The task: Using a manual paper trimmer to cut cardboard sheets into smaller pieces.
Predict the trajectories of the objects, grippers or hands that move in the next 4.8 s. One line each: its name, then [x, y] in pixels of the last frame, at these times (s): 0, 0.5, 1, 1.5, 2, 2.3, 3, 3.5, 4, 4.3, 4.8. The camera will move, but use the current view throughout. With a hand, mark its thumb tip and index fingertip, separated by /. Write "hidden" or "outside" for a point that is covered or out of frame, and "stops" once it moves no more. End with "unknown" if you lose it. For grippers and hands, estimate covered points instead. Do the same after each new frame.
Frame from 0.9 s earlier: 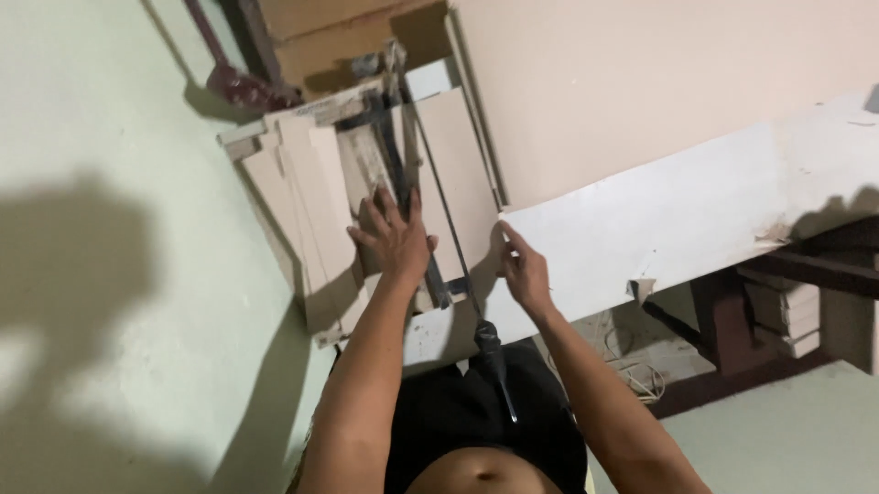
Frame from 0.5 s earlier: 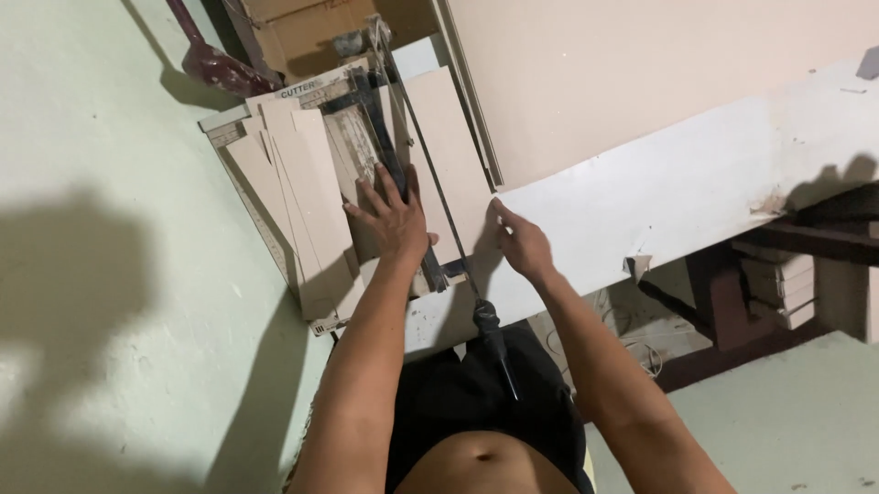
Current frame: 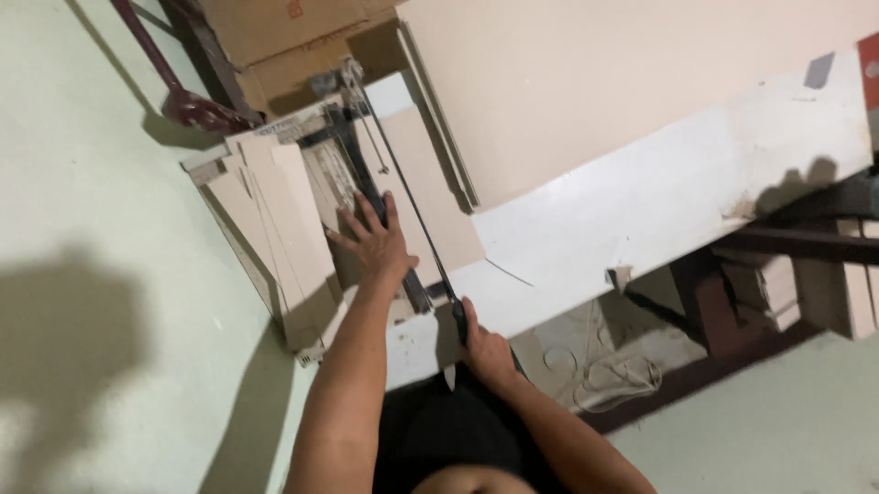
beige cardboard piece: [423, 199] [436, 186] [438, 176] [406, 193] [408, 184] [426, 179] [417, 170] [418, 181] [396, 192] [399, 190] [398, 200]
beige cardboard strip: hidden [389, 204] [305, 224] [305, 217] [305, 217] [305, 217] [305, 217] hidden hidden hidden hidden
beige cardboard strip: hidden hidden hidden hidden hidden [399, 194] [395, 192] [304, 226] stops
left hand: [423, 259]/[386, 191] [430, 291]/[430, 278] [363, 301]/[378, 282] [420, 252]/[391, 208] [419, 253]/[383, 190] [417, 251]/[391, 197] [431, 255]/[428, 258] [360, 319]/[361, 326] [394, 250]/[389, 217] [417, 247]/[386, 190] [414, 249]/[382, 185]
right hand: [465, 342]/[468, 293] [470, 262]/[488, 250] [472, 243]/[482, 239] [462, 244]/[456, 226] [448, 364]/[472, 298] [465, 345]/[472, 294] [455, 249]/[464, 226] [455, 244]/[450, 225] [438, 238]/[430, 234] [447, 244]/[439, 241] [466, 336]/[466, 292]

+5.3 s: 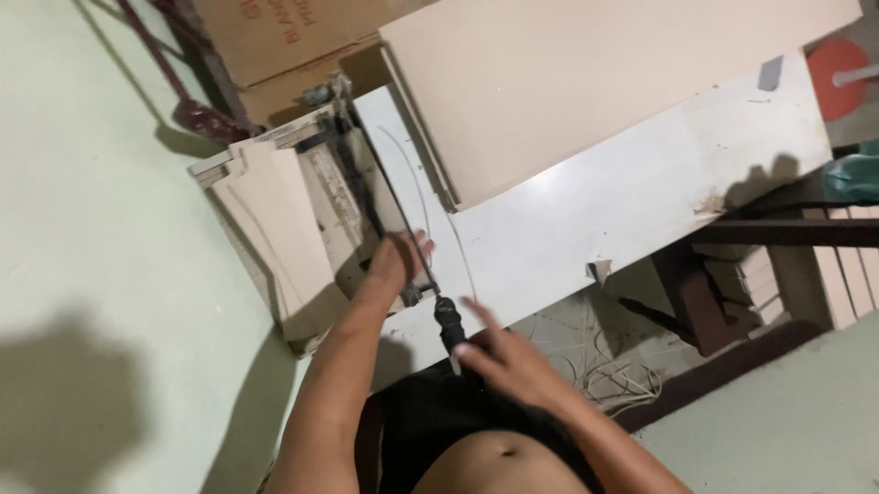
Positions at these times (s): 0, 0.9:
beige cardboard piece: [380, 195] [307, 243]
left hand: [431, 242]/[422, 231] [334, 263]/[268, 242]
right hand: [464, 352]/[470, 297] [633, 432]/[640, 425]

